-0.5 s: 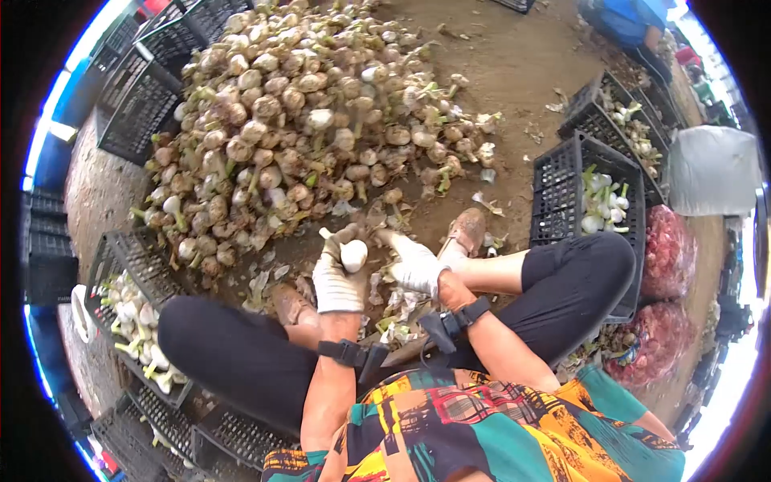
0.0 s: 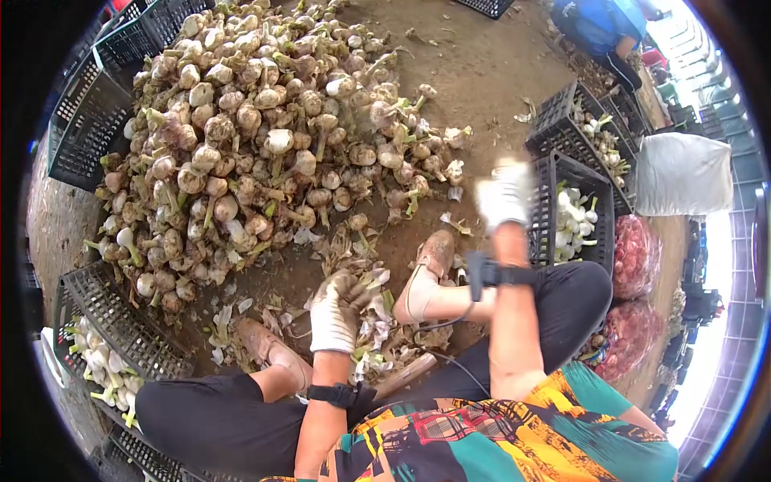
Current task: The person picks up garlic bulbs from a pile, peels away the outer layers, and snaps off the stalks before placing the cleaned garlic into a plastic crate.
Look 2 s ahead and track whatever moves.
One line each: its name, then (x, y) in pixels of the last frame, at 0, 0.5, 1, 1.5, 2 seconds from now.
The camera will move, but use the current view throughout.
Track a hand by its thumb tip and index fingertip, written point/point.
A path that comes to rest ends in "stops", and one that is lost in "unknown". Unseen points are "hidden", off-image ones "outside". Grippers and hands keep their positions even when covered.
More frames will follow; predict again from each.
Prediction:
brownish garlic bulb with long stalk: (359, 292) (340, 279) (341, 305) (348, 308) (359, 301)
left hand: (335, 278)/(339, 274) (330, 282)/(329, 257) (354, 318)/(327, 285) (339, 320)/(335, 292) (366, 307)/(347, 292)
right hand: (489, 187)/(502, 168) (372, 260)/(360, 246) (368, 294)/(358, 286) (366, 295)/(356, 286) (373, 290)/(366, 284)

